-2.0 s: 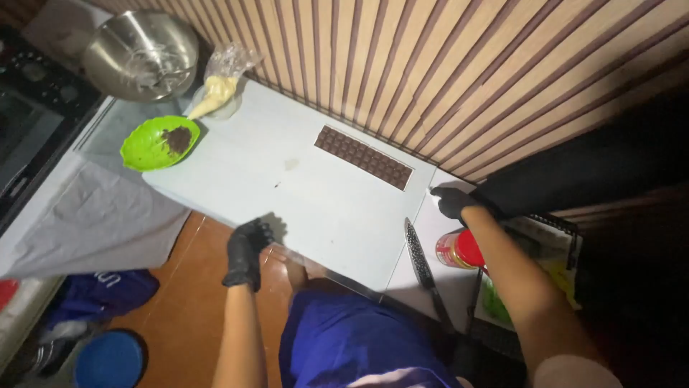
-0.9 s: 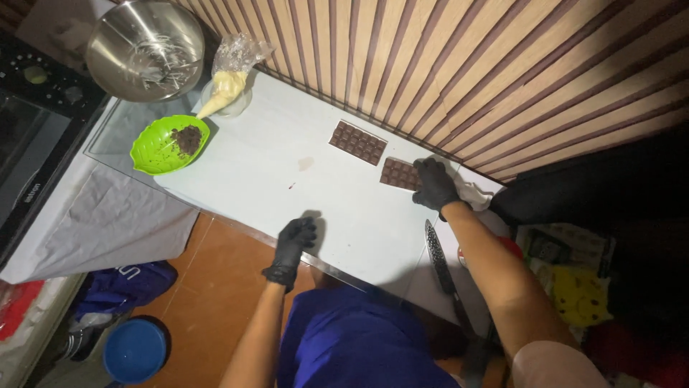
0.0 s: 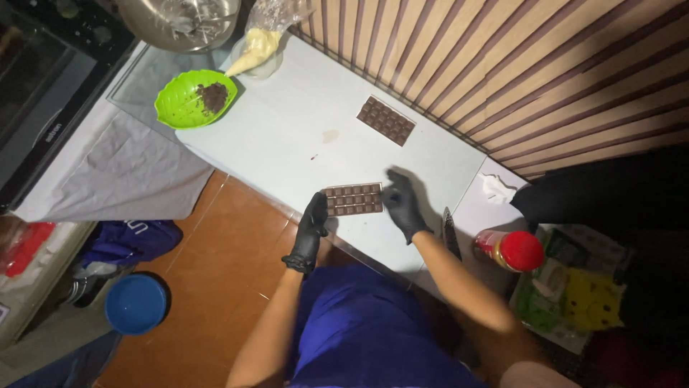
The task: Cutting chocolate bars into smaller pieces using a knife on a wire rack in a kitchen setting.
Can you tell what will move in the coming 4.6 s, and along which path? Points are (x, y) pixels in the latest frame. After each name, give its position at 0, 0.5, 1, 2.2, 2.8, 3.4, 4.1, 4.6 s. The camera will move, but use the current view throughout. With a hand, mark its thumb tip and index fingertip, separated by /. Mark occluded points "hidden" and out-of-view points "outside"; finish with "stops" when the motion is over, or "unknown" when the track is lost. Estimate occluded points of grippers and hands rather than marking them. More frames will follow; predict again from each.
green leaf-shaped plate: (196, 98) (196, 98) (196, 98) (270, 130) (304, 138) stops
left hand: (327, 236)/(318, 189) (326, 237)/(320, 194) (303, 208)/(301, 187) (252, 152)/(238, 147) (289, 158)/(280, 154) (280, 183)/(279, 177) (285, 200)/(283, 196) (331, 210)/(324, 176)
right hand: (380, 195)/(386, 172) (376, 196)/(381, 180) (373, 188)/(380, 184) (377, 191)/(377, 178) (379, 193)/(376, 181) (342, 170)/(343, 154) (376, 109)/(379, 104) (378, 193)/(374, 179)

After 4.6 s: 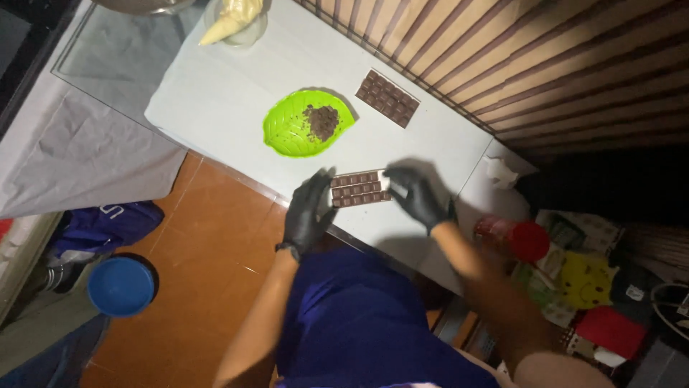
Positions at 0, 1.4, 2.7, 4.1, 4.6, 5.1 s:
left hand: (339, 208)/(332, 173) (352, 211)/(341, 172) (350, 214)/(329, 188) (350, 216)/(339, 196) (354, 223)/(342, 200) (330, 229)/(328, 207)
right hand: (389, 188)/(384, 174) (398, 121)/(393, 114) (381, 191)/(383, 178) (376, 176)/(369, 167) (403, 117)/(411, 105) (469, 223)/(467, 210)

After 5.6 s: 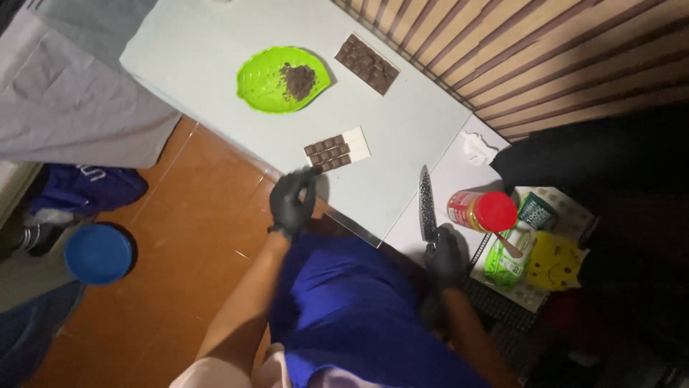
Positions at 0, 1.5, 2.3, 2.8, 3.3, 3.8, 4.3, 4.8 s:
black kitchen knife: (428, 221) (366, 162) (359, 151) (362, 148) (362, 145) (360, 155) (367, 163) (371, 169)
left hand: (319, 180)/(319, 173) (353, 156)/(350, 147) (355, 158)/(354, 148) stops
right hand: (429, 243)/(437, 233) (376, 201)/(380, 167) (373, 195)/(367, 162) (371, 196)/(364, 163) (371, 199)/(364, 165) stops

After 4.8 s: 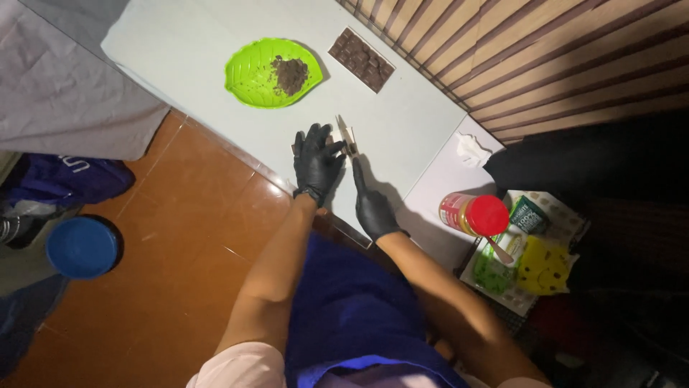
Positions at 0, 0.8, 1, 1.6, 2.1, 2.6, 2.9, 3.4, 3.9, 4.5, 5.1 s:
black kitchen knife: (355, 163) (376, 179) (379, 184) (387, 182) (367, 174) (362, 167) (363, 165) stops
left hand: (344, 156)/(343, 143) (354, 156)/(353, 128) (349, 161)/(350, 144) (281, 100)/(267, 99) (276, 90)/(273, 71) (335, 161)/(335, 152) (348, 150)/(343, 143) (346, 156)/(344, 142) stops
right hand: (360, 198)/(355, 162) (366, 205)/(381, 185) (369, 212)/(377, 196) (381, 210)/(383, 177) (371, 203)/(371, 168) (365, 198)/(362, 164) (367, 198)/(363, 164) (368, 198)/(363, 163) (367, 200)/(361, 164) (364, 202)/(359, 167) (361, 193)/(357, 151)

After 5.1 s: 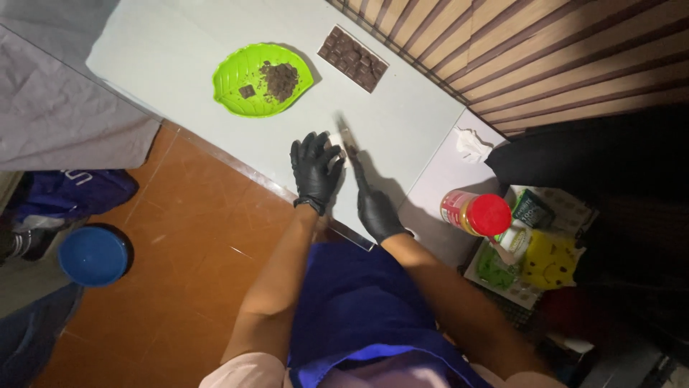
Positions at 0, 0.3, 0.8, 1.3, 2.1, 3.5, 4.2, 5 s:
black kitchen knife: (356, 166) (379, 168) (378, 191) (381, 189) (380, 193) (381, 198) (374, 194) (346, 197)
left hand: (343, 160)/(339, 149) (343, 161)/(338, 154) (356, 150)/(347, 140) (350, 157)/(348, 146) (298, 133)/(299, 129) (254, 95)/(249, 94) (250, 93)/(246, 93) (290, 176)/(281, 153)
right hand: (359, 198)/(353, 156) (382, 207)/(381, 167) (373, 224)/(377, 210) (383, 222)/(386, 195) (381, 228)/(378, 202) (379, 230)/(382, 200) (375, 227)/(375, 195) (352, 225)/(342, 190)

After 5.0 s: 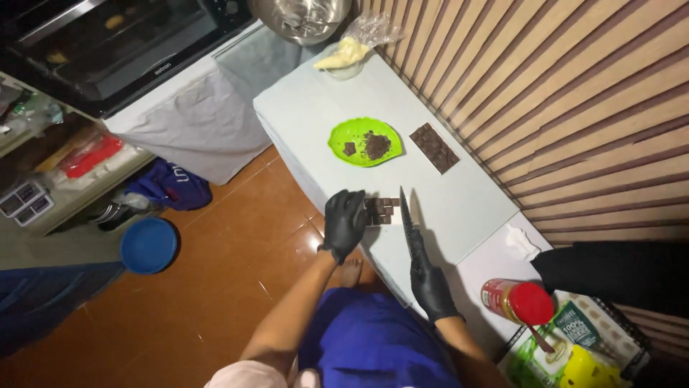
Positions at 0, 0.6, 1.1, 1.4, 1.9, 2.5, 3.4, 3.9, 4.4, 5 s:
black kitchen knife: (411, 235) (417, 238) (416, 238) (420, 240) (424, 247) (439, 253) (446, 232) (449, 221) (459, 230) (509, 282)
wire cooling rack: hidden hidden hidden hidden hidden hidden outside outside outside (413, 215)
left hand: (364, 211)/(365, 191) (350, 213)/(353, 198) (347, 224)/(351, 211) (339, 224)/(343, 212) (362, 236)/(364, 230) (313, 150)/(312, 152) outside outside outside (331, 200)/(329, 199)
right hand: (408, 261)/(410, 227) (419, 268)/(422, 235) (419, 265)/(422, 234) (424, 267)/(428, 235) (428, 274)/(431, 245) (436, 280)/(443, 251) unknown

